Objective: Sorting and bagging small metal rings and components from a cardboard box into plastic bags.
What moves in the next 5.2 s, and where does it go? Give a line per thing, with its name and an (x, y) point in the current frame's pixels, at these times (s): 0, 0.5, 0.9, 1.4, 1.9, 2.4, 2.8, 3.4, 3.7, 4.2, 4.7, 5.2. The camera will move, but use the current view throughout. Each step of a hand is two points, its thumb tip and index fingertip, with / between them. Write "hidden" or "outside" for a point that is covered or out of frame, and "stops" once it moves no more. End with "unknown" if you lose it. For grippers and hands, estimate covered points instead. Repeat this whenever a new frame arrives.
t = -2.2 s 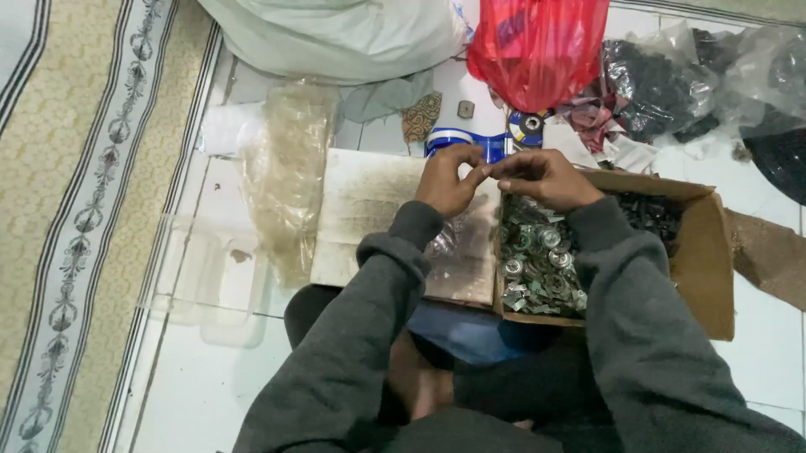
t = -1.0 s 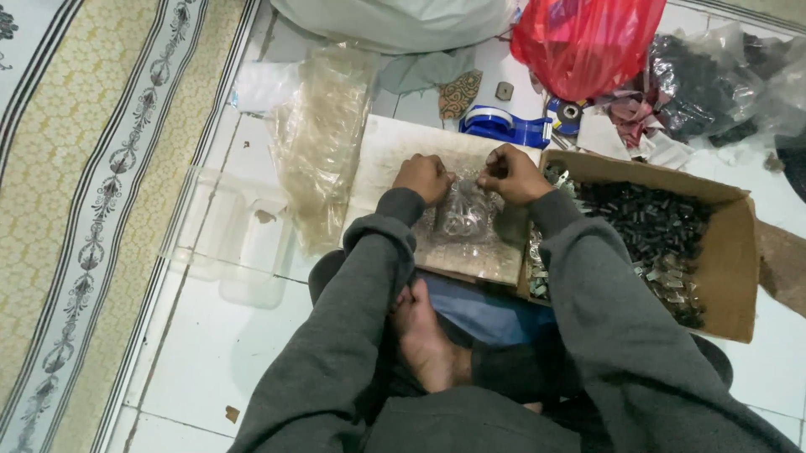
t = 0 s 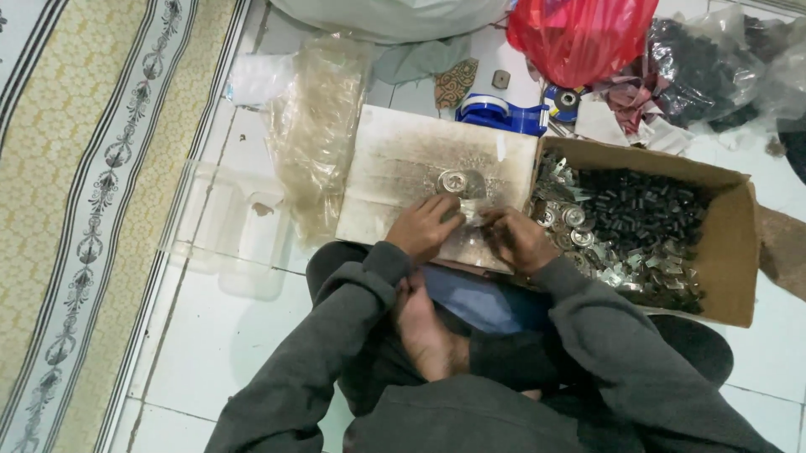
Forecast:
left hand: (453, 219)/(460, 215) (450, 220)/(438, 201) (444, 208)/(438, 206) (445, 199)/(447, 201) (456, 214)/(451, 213) (457, 216)/(448, 217) (457, 215)/(448, 216) (466, 237)/(463, 214) (467, 238)/(464, 212) (466, 239)/(467, 210) (457, 223)/(443, 164) (452, 232)/(451, 174)
right hand: (485, 228)/(493, 234) (484, 213)/(500, 199) (488, 210)/(503, 188) (485, 206)/(501, 187) (479, 206)/(487, 196) (466, 206)/(471, 196) (467, 205)/(467, 194) (468, 192)/(469, 189) (468, 193)/(467, 187) (467, 190)/(472, 163) (472, 211)/(472, 174) (470, 220)/(472, 187)

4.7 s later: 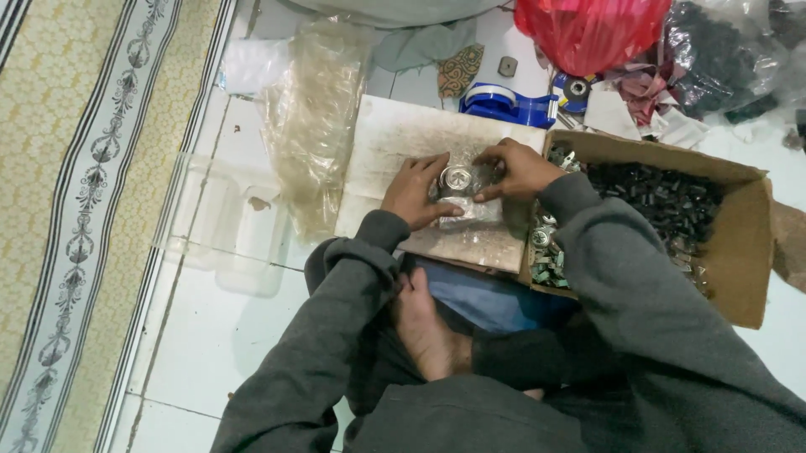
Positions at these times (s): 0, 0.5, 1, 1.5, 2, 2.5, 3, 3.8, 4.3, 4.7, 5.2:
small clear plastic bag of metal rings: (463, 184) (465, 188) (480, 179) (469, 198) (464, 188) (467, 188) (459, 197) (283, 203) (272, 204) (264, 201) (271, 197)
left hand: (462, 215)/(448, 155) (457, 224)/(456, 164) (454, 193)/(467, 163) (447, 232)/(459, 202) (460, 195)/(430, 176) (464, 208)/(444, 188) (456, 221)/(442, 195) (260, 206)/(241, 196) (252, 214)/(250, 202) (281, 212)/(252, 199) (283, 212)/(249, 196)
right hand: (477, 203)/(478, 165) (475, 212)/(478, 178) (486, 203)/(481, 169) (481, 226)/(477, 196) (483, 184)/(501, 168) (479, 191)/(496, 183) (490, 199)/(486, 188) (310, 201)/(318, 195) (296, 204)/(302, 198) (285, 207)/(298, 184) (283, 210)/(301, 184)

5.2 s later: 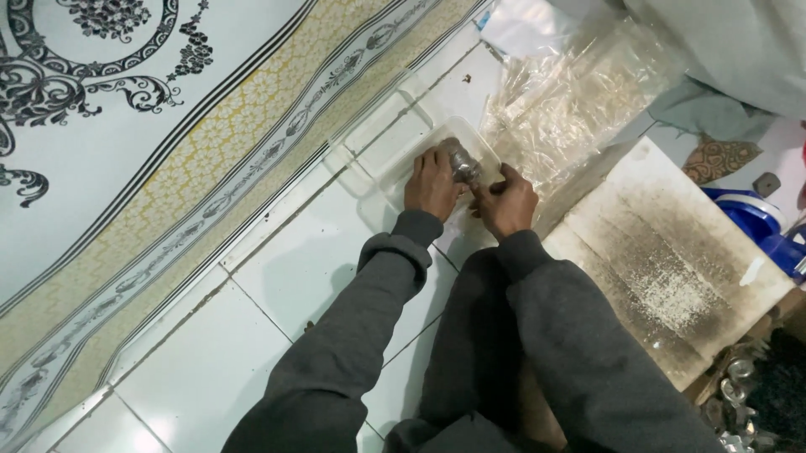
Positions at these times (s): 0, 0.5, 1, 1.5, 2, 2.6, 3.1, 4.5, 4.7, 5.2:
handful of silver metal rings: hidden hidden hidden hidden hidden (706, 319) (688, 317) (634, 254) (638, 250) (658, 253)
left hand: (462, 184)/(442, 151) (460, 182)/(451, 150) (569, 232)/(565, 208) (707, 365)/(709, 350) (735, 352)/(726, 317) (745, 357)/(718, 347) (704, 332)/(695, 304) (635, 252)/(656, 220) (651, 281)/(672, 217) (696, 286)/(693, 222)
right hand: (473, 187)/(499, 168) (487, 187)/(517, 169) (568, 262)/(577, 242) (755, 369)/(758, 357) (705, 331)/(714, 329) (727, 317)/(712, 325) (693, 323)/(703, 319) (670, 272)/(683, 256) (686, 271)/(699, 259) (738, 292)/(745, 278)

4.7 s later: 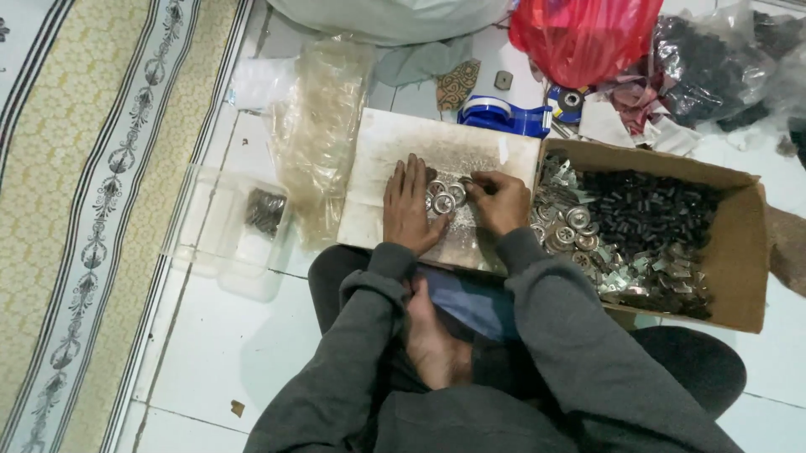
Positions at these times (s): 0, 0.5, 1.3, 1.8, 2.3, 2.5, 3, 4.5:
handful of silver metal rings: hidden hidden (565, 212) (560, 233) (568, 242) (572, 239) (569, 222) (471, 192)
left hand: (449, 213)/(422, 161) (464, 198)/(430, 157) (544, 239)/(537, 222) (543, 231)/(537, 216) (546, 247)/(544, 228) (562, 256)/(547, 225) (562, 241)/(553, 216) (462, 196)/(463, 180)
right hand: (471, 190)/(475, 177) (500, 185)/(499, 173) (553, 237)/(556, 238) (572, 237)/(569, 230) (579, 241)/(577, 235) (580, 237)/(578, 228) (581, 214)/(588, 203) (483, 202)/(485, 184)

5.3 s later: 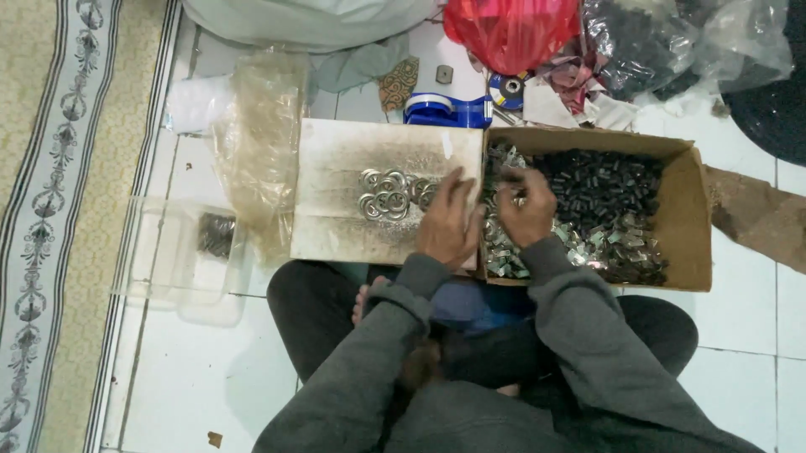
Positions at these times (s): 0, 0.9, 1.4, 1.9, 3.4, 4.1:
handful of silver metal rings: hidden (530, 199) (529, 198) (533, 199) (557, 200) (422, 191)
left hand: (482, 204)/(473, 179) (537, 198)/(514, 189) (518, 181)/(516, 177) (517, 196)/(512, 186) (544, 203)/(544, 192) (407, 194)/(385, 152)
right hand: (505, 182)/(504, 168) (531, 205)/(537, 205) (529, 220)/(530, 208) (557, 201)/(556, 190) (568, 203)/(570, 184) (428, 191)/(436, 175)

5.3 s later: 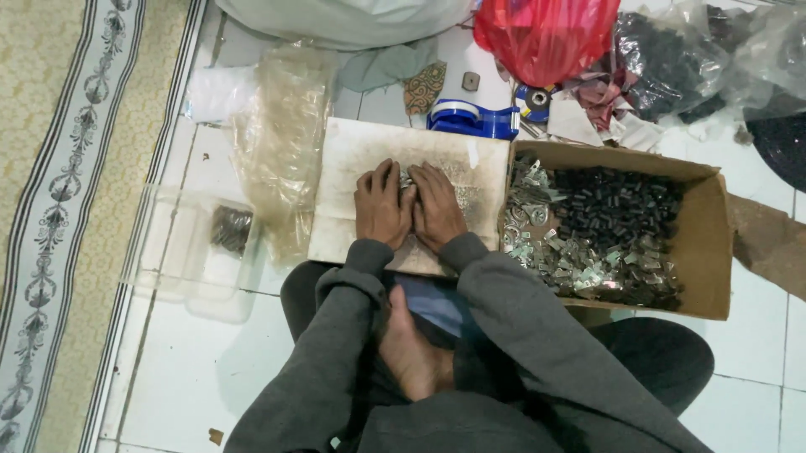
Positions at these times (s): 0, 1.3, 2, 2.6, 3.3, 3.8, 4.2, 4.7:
handful of silver metal rings: hidden (512, 210) (519, 211) (503, 204) (516, 204) (513, 194) (456, 181) (446, 189)
left hand: (415, 188)/(399, 163) (509, 201)/(516, 195) (518, 204)/(517, 202) (510, 202)/(510, 188) (510, 192)/(503, 184) (525, 207)/(514, 183) (455, 186)/(449, 162) (431, 169)/(427, 151)
right hand: (415, 202)/(407, 167) (504, 253)/(503, 242) (525, 213)/(524, 208) (510, 209)/(511, 205) (533, 213)/(536, 204) (528, 199)/(537, 182) (471, 186)/(477, 173) (466, 196)/(468, 169)

